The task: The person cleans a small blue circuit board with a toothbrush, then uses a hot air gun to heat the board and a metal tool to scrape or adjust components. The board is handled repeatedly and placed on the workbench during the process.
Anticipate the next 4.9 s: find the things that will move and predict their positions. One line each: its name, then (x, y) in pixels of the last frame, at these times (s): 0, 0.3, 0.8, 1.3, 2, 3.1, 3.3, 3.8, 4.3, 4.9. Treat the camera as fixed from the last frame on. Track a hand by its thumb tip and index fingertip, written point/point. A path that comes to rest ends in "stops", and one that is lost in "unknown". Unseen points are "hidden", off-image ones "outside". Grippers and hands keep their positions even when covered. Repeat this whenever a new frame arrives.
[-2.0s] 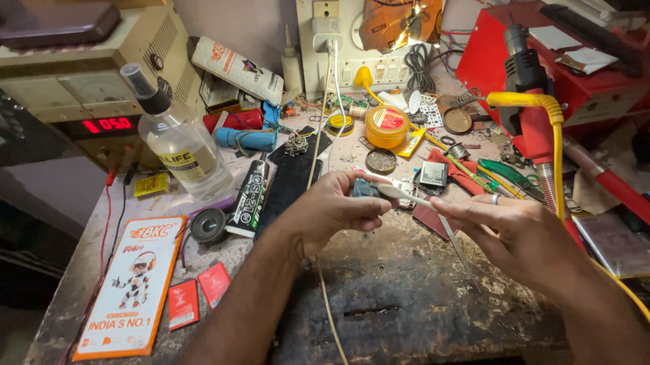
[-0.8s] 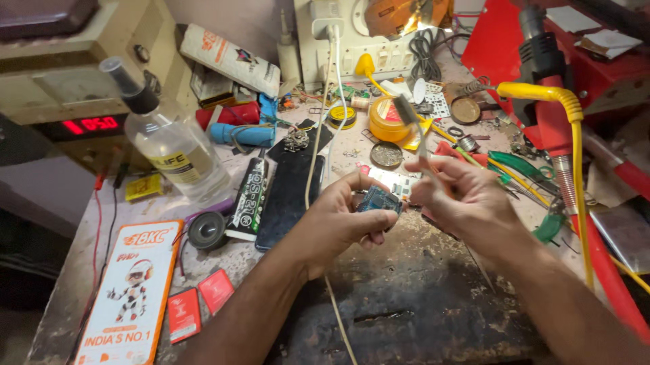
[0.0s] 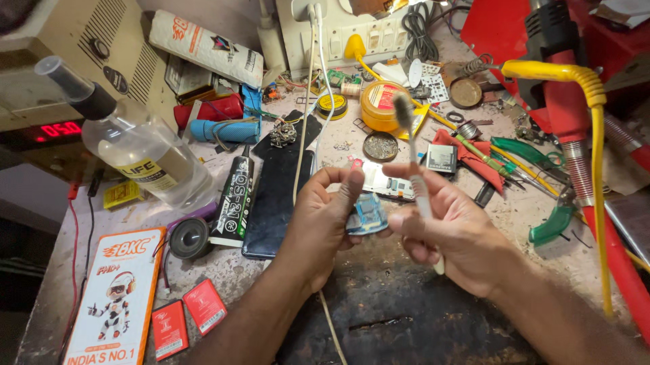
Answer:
small blue circuit board: (367, 214) (379, 188) (384, 187) (382, 205) (389, 204) (378, 202) (366, 198) (340, 183) (308, 139) (316, 155)
white and orange toothbrush: (420, 188) (430, 180) (434, 179) (429, 185) (430, 185) (422, 186) (405, 184) (385, 173) (373, 155) (341, 220)
left hand: (355, 173)/(358, 181) (377, 198)/(374, 167) (365, 196)/(369, 163) (355, 186)/(369, 193) (364, 201)/(376, 182) (315, 171)/(380, 163) (338, 160)/(384, 165) (285, 142)/(346, 138) (237, 104)/(326, 81) (241, 122)/(325, 99)
right hand: (400, 217)/(386, 182) (398, 211)/(395, 184) (414, 198)/(410, 191) (393, 230)/(390, 185) (394, 230)/(391, 183) (389, 226)/(385, 175) (374, 223)/(384, 176) (364, 192)/(359, 180) (374, 177)/(361, 140) (344, 231)/(332, 198)

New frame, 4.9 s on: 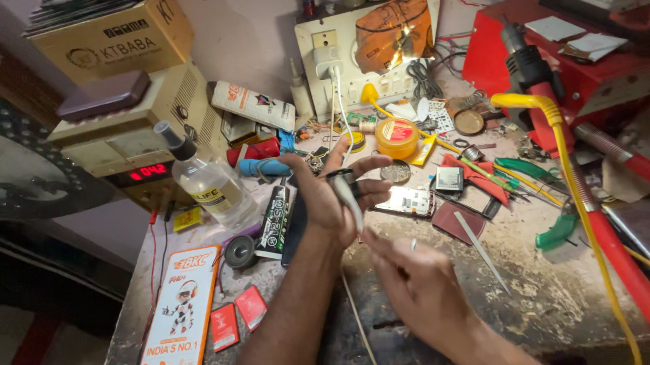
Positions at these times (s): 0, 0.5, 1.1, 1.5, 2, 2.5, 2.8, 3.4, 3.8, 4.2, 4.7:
small blue circuit board: (344, 185) (340, 186) (353, 185) (359, 187) (371, 193) (381, 186) (381, 179) (372, 176) (380, 185) (362, 175) (385, 179)
white and orange toothbrush: (368, 239) (364, 248) (374, 237) (376, 237) (386, 234) (397, 218) (394, 234) (393, 241) (409, 217) (394, 253) (400, 236)
left hand: (280, 160)/(350, 137) (279, 158)/(330, 135) (299, 155)/(348, 139) (317, 150)/(351, 140) (318, 155)/(355, 140) (324, 147)/(365, 129) (327, 140)/(408, 155) (315, 146)/(352, 113) (319, 147)/(349, 106) (305, 143)/(341, 113) (320, 145)/(356, 108)
right hand: (371, 249)/(359, 219) (373, 254)/(359, 224) (385, 257)/(372, 227) (390, 256)/(382, 229) (396, 253)/(389, 224) (407, 252)/(397, 220) (408, 254)/(398, 221) (414, 258)/(401, 228) (412, 255)/(400, 224) (411, 268)/(398, 240) (421, 254)/(412, 219)

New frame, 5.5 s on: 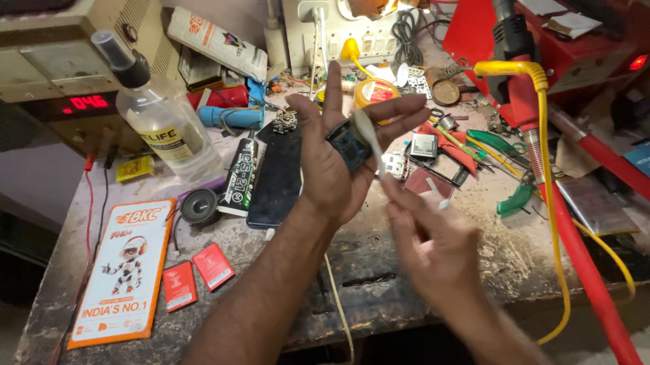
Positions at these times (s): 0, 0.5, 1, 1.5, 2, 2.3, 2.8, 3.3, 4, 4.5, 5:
small blue circuit board: (349, 145) (353, 148) (342, 142) (333, 143) (328, 143) (333, 146) (334, 149) (334, 150) (329, 146) (342, 156) (334, 152)
white and orange toothbrush: (386, 178) (395, 180) (381, 184) (368, 194) (370, 202) (379, 180) (374, 187) (369, 191) (362, 217) (357, 198) (354, 206)
left hand: (284, 101)/(328, 66) (288, 102)/(329, 57) (296, 95)/(316, 48) (325, 105)/(315, 42) (319, 109)/(310, 48) (325, 113)/(316, 49) (326, 115)/(314, 47) (263, 109)/(316, 64) (247, 111)/(315, 79) (258, 110)/(325, 80) (247, 108)/(312, 83)
right hand: (389, 223)/(384, 189) (392, 212)/(386, 185) (383, 217)/(378, 188) (383, 220)/(376, 202) (378, 226)/(371, 204) (382, 224)/(374, 198) (376, 218)/(371, 198) (381, 220)/(375, 191) (372, 236)/(361, 207) (371, 225)/(365, 195) (367, 232)/(359, 204)

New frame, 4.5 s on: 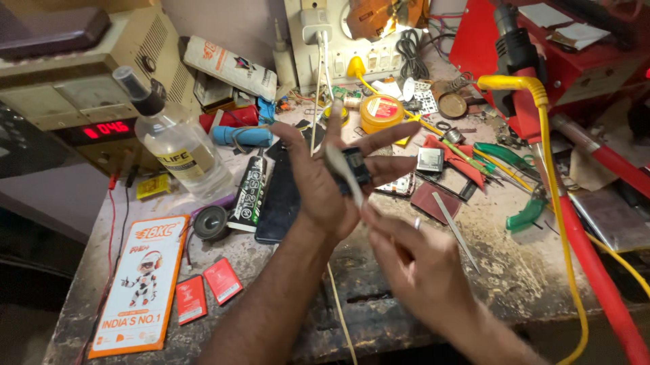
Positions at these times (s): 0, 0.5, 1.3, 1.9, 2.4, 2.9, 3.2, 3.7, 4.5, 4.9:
small blue circuit board: (349, 170) (342, 167) (339, 165) (336, 160) (350, 168) (340, 162) (342, 166) (341, 164) (387, 154) (397, 160)
white and orange toothbrush: (366, 211) (363, 219) (367, 230) (369, 229) (366, 220) (361, 209) (384, 197) (379, 230) (421, 143) (445, 146)
left hand: (267, 129)/(333, 96) (256, 127)/(320, 100) (265, 134)/(310, 107) (257, 136)/(301, 98) (277, 135)/(319, 107) (278, 126)/(309, 77) (265, 128)/(329, 77) (264, 127)/(349, 81) (385, 142)/(389, 127) (376, 143)/(395, 132)
right hand: (380, 238)/(373, 209) (376, 245)/(368, 217) (374, 245)/(366, 213) (377, 246)/(365, 215) (376, 245)/(369, 211) (371, 237)/(364, 204) (391, 225)/(385, 194) (393, 258)/(385, 229) (404, 168)/(412, 137) (423, 169)/(431, 138)

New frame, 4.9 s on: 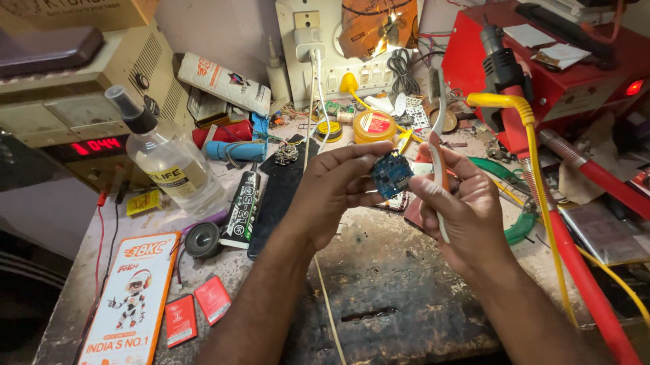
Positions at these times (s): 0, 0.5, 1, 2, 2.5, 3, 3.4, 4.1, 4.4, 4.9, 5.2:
small blue circuit board: (391, 174) (395, 182) (402, 188) (407, 194) (413, 186) (410, 182) (347, 144) (320, 128) (335, 142) (364, 155) (347, 142)
white and orange toothbrush: (438, 160) (442, 162) (458, 163) (458, 179) (470, 161) (464, 156) (418, 161) (369, 196) (453, 163) (446, 165) (446, 165)
left hand: (370, 158)/(389, 146) (370, 161)/(387, 156) (374, 170)/(390, 155) (394, 187)/(400, 167) (390, 182)/(406, 159) (386, 185)/(404, 152) (328, 147)/(346, 117) (314, 134)/(313, 106) (331, 141)/(329, 120) (349, 148)/(364, 126) (346, 145)/(338, 118)
right hand: (417, 183)/(424, 152) (422, 187)/(424, 156) (433, 189)/(431, 175) (423, 199)/(430, 182) (431, 188)/(433, 175) (430, 188)/(431, 171) (416, 193)/(420, 153) (383, 214)/(374, 180) (458, 182)/(453, 148) (401, 165)/(370, 157) (505, 197)/(487, 196)

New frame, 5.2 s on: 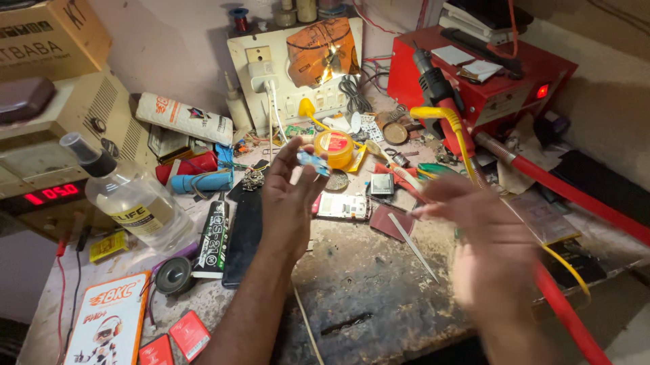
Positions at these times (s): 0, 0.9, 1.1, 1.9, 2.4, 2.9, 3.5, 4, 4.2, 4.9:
small blue circuit board: (313, 163) (350, 240) (364, 259) (349, 237) (359, 246) (367, 256) stops
red and black hot air gun: (447, 113) (458, 116) (459, 117) (465, 103) (566, 130) (535, 196) (391, 130) (411, 132) (407, 131) (401, 138)
left hand: (312, 166)/(302, 141) (351, 268)/(352, 200) (359, 285)/(369, 218) (353, 260)/(352, 205) (361, 271)/(361, 209) (367, 279)/(365, 210) (369, 279)/(366, 215) (369, 283)/(357, 214) stops
right hand: (458, 198)/(443, 199) (505, 119)/(457, 114) (504, 117)/(461, 114) (489, 97)/(482, 97) (569, 173)/(590, 141) (572, 198)/(546, 157) (415, 119)/(398, 85) (420, 120)/(410, 99) (419, 123)/(410, 105) (404, 137)/(400, 94)

